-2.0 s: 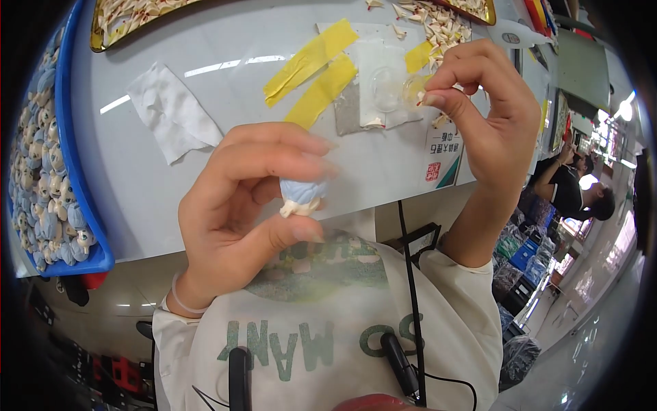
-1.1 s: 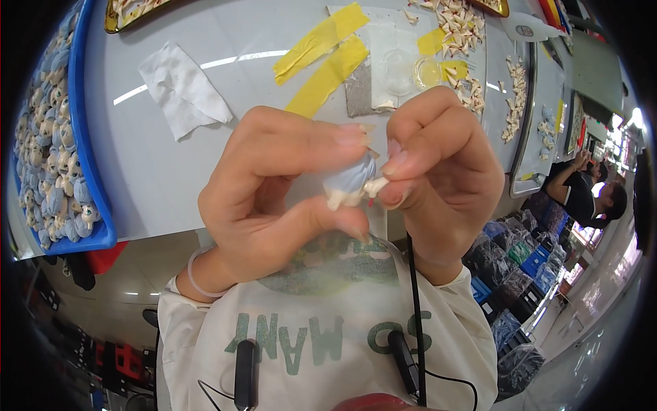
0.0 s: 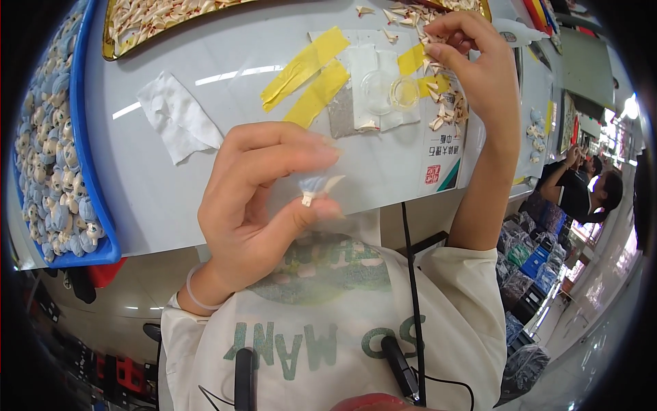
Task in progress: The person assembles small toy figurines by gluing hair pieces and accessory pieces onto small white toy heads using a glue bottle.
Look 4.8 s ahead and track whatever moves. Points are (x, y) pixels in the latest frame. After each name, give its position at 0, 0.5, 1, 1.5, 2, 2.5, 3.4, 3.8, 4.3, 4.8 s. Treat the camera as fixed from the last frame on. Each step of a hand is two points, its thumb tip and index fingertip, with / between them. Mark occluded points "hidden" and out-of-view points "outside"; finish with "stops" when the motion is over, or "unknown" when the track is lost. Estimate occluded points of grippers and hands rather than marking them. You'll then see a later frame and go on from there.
toy head with light blue hair: (312, 187) (316, 184) (313, 184) (305, 190) (307, 191) (316, 185) (314, 205) (316, 205) (323, 210) (302, 189)
small cream pointed ear piece: hidden (470, 47) (486, 104) (513, 153) (451, 99) (403, 90) (335, 203) (337, 200) (343, 207) (319, 206)
left hand: (333, 209)/(322, 158) (332, 209)/(325, 159) (328, 210)/(324, 161) (319, 214)/(314, 167) (328, 220)/(318, 163) (333, 226)/(314, 158) (319, 254)/(302, 180) (322, 249)/(307, 179) (323, 246)/(317, 181) (296, 224)/(290, 147)
right hand: (436, 47)/(436, 31) (477, 50)/(477, 44) (491, 105)/(493, 99) (521, 166)/(512, 143) (462, 101)/(472, 90) (426, 94)/(430, 83) (326, 219)/(356, 193) (325, 212)/(358, 185) (331, 217)/(358, 187) (316, 244)/(346, 154)

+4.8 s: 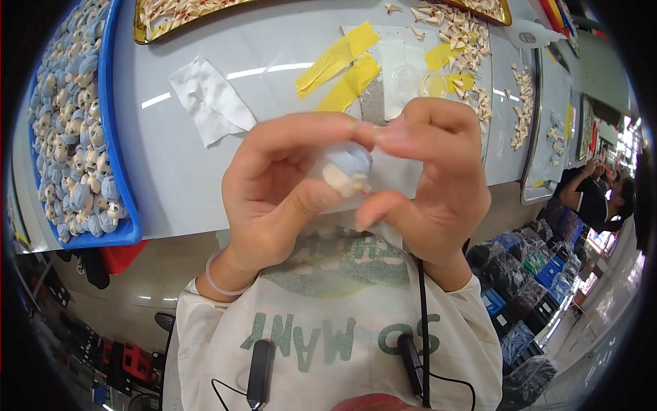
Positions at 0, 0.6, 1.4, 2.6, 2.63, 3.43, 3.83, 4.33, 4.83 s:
toy head with light blue hair: (347, 169) (464, 151) hidden hidden hidden hidden hidden hidden hidden
toy head with light blue hair: hidden hidden hidden (307, 187) (325, 177) (358, 147) (374, 168) (371, 197) (361, 168)
small cream pointed ear piece: hidden hidden hidden (468, 90) (465, 90) (452, 172) (410, 188) (385, 194) (372, 177)
left hand: (338, 204)/(337, 127) (335, 178)/(323, 90) (64, 164)/(52, 132) (288, 206)/(301, 147) (304, 205)/(324, 149) (365, 169)/(361, 118) (381, 206)/(375, 137) (377, 213)/(377, 168) (384, 221)/(354, 139)
right hand: (355, 226)/(389, 138) (468, 159)/(484, 122) (521, 115)/(525, 112) (489, 87)/(496, 77) (477, 88)/(484, 77) (459, 189)/(475, 160) (415, 204)/(434, 173) (369, 210)/(407, 194) (477, 71)/(476, 60)

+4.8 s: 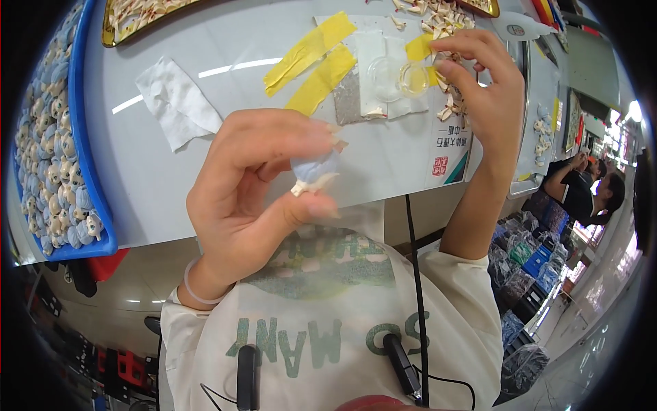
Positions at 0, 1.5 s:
toy head with light blue hair: (313, 171) (264, 173)
left hand: (341, 228)/(307, 140) (304, 193)/(296, 144)
right hand: (452, 61)/(452, 49) (424, 74)/(432, 66)

